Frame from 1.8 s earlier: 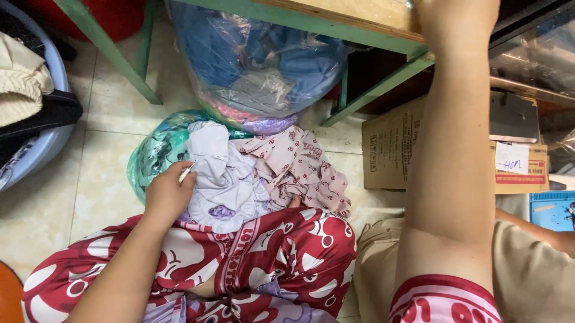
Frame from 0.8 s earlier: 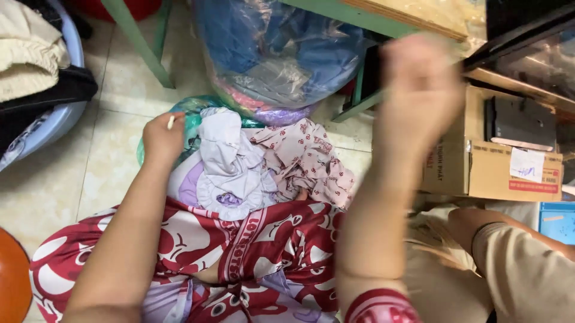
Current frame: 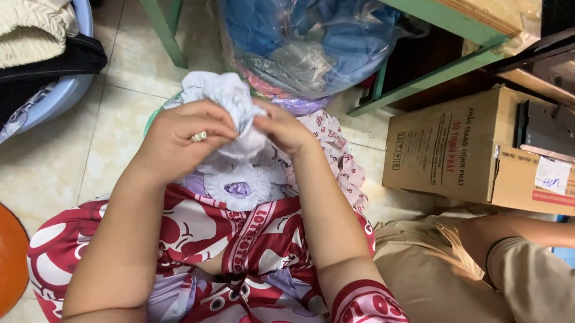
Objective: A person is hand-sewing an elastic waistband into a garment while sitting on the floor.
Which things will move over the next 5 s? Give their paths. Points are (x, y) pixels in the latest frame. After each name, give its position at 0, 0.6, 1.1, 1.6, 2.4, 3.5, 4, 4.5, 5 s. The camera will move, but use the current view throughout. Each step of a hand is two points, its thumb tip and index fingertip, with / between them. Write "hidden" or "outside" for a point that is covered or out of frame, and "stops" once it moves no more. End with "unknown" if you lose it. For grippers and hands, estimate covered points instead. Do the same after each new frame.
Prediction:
pale lavender shorts with purple elastic waistband: (231, 115) (252, 134) (279, 140) (273, 146) (273, 140) (239, 148) (239, 146) (234, 145) (234, 145)
seam ripper with cream handle: (199, 136) (201, 127) (193, 122) (216, 125) (248, 185) (199, 139) (197, 138) (173, 129) (173, 132)
left hand: (228, 140)/(234, 136) (225, 133)/(225, 121) (227, 127)/(231, 104) (246, 136)/(248, 101) (266, 170)/(266, 162) (220, 151)/(231, 149) (226, 148)/(241, 111) (208, 137)/(219, 92) (208, 138)/(215, 92)
right hand: (254, 121)/(244, 102) (268, 144)/(266, 110) (309, 111)/(289, 110) (312, 112)/(282, 110) (309, 114)/(292, 123) (282, 145)/(284, 140) (246, 171)/(242, 160) (286, 151)/(282, 151) (264, 158)/(264, 161)

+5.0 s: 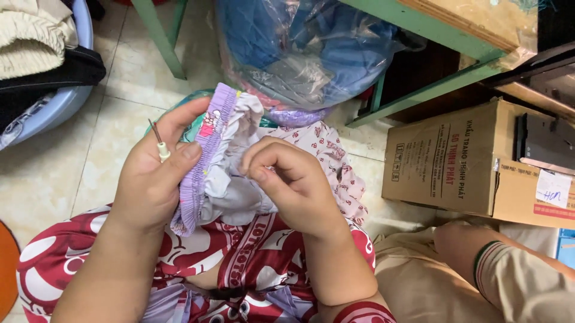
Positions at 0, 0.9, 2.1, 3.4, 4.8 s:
pale lavender shorts with purple elastic waistband: (225, 161) (202, 154) (163, 149) (137, 154) (196, 146)
seam ripper with cream handle: (162, 148) (94, 138) (49, 120) outside (120, 129)
left hand: (198, 154)/(207, 107) (140, 141)/(133, 81) (76, 128)/(96, 65) (44, 132)/(56, 60) (166, 134)/(175, 96)
right hand: (255, 175)/(255, 178) (296, 127)/(295, 119) (228, 168)/(224, 137) (246, 160)/(245, 157) (265, 130)/(255, 140)

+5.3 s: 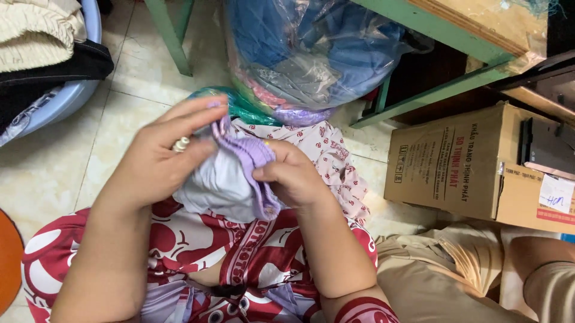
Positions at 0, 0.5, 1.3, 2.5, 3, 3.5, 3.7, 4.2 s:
pale lavender shorts with purple elastic waistband: (228, 178) (228, 175) (238, 154) (242, 149) (240, 163) (245, 160) (261, 154) (264, 151)
seam ripper with cream handle: (181, 144) (163, 148) (168, 124) hidden (220, 182) (196, 158) (219, 172) (244, 163)
left hand: (211, 152)/(226, 110) (206, 158)/(210, 136) (195, 140)/(204, 95) (224, 187)/(226, 149) (225, 181)/(231, 163) (218, 159)/(218, 156) (222, 177)/(229, 148) (236, 182)/(241, 160)
right hand: (261, 175)/(249, 165) (260, 170)/(247, 162) (275, 157)/(258, 135) (264, 170)/(261, 140) (261, 155)/(248, 149) (251, 169)/(245, 146) (271, 157)/(265, 135) (278, 165)/(270, 138)

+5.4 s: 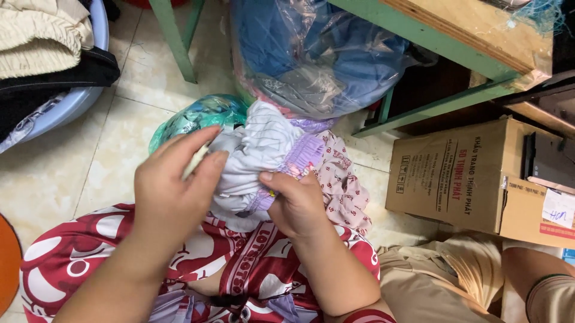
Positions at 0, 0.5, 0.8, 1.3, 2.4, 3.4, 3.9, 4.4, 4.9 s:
pale lavender shorts with purple elastic waistband: (255, 160) (248, 160) (264, 155) (269, 153) (267, 152) (265, 150) (273, 151) (258, 160) (254, 160)
seam ripper with cream handle: (198, 158) (211, 163) (218, 162) hidden (220, 167) (227, 167) (222, 166) (218, 166) (214, 165)
left hand: (222, 161)/(220, 136) (227, 168)/(231, 159) (218, 169)/(227, 144) (233, 182)/(244, 154) (241, 174)/(240, 153) (233, 158)/(237, 156) (233, 183)/(245, 160) (236, 162)/(246, 151) (235, 157)/(237, 154)
right hand: (266, 180)/(262, 149) (248, 176)/(244, 151) (274, 157)/(270, 134) (281, 165)/(276, 141) (281, 167)/(265, 141) (264, 161)/(271, 132) (280, 164)/(281, 127) (268, 180)/(263, 147) (239, 185)/(241, 151)

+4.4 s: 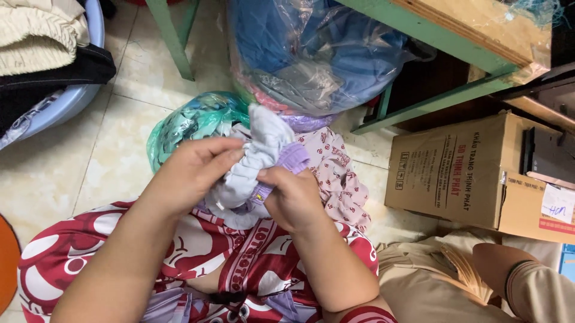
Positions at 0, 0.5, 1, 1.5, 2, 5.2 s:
pale lavender shorts with purple elastic waistband: (256, 157) (252, 156) (274, 149) (276, 150) (275, 150) (266, 137)
seam ripper with cream handle: (216, 162) (211, 161) (226, 160) (240, 160) (255, 159) (258, 191)
left hand: (234, 159)/(244, 148) (233, 153)/(234, 150) (230, 180)/(243, 155) (235, 180)/(249, 157) (235, 178)/(249, 156) (283, 204)/(304, 165)
right hand: (266, 177)/(261, 143) (237, 182)/(239, 148) (283, 158)/(286, 123) (283, 166)/(292, 124) (281, 166)/(286, 128) (269, 133)/(266, 128)

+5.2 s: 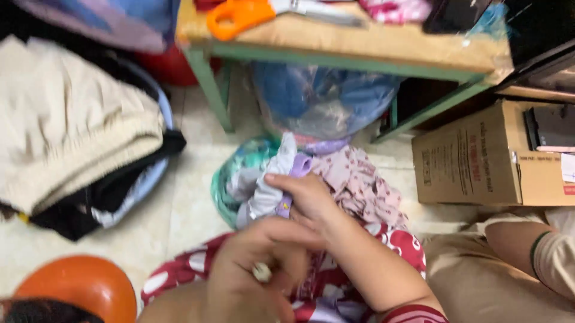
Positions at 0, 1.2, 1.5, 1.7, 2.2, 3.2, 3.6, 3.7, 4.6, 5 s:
pale lavender shorts with purple elastic waistband: (270, 184) (279, 175) (279, 171) (278, 170) (281, 173) (264, 180) (282, 169) (283, 171) (282, 173) (280, 176)
seam ripper with cream handle: (261, 271) hidden hidden hidden hidden (211, 175) hidden hidden hidden hidden
left hand: (285, 289)/(304, 236) (244, 211)/(249, 194) (243, 200)/(251, 182) (244, 198)/(252, 180) (248, 196)/(253, 179) (243, 181)/(242, 170) (243, 204)/(254, 177) (248, 209)/(260, 182) (248, 205)/(262, 184) (244, 206)/(256, 187)
right hand: (272, 181)/(269, 174) (285, 189)/(287, 152) (281, 190)/(288, 153) (280, 191)/(285, 156) (281, 191)/(282, 165) (251, 203)/(255, 172) (282, 185)/(288, 148) (283, 186)/(289, 150) (280, 190)/(289, 150) (282, 189)/(287, 160)

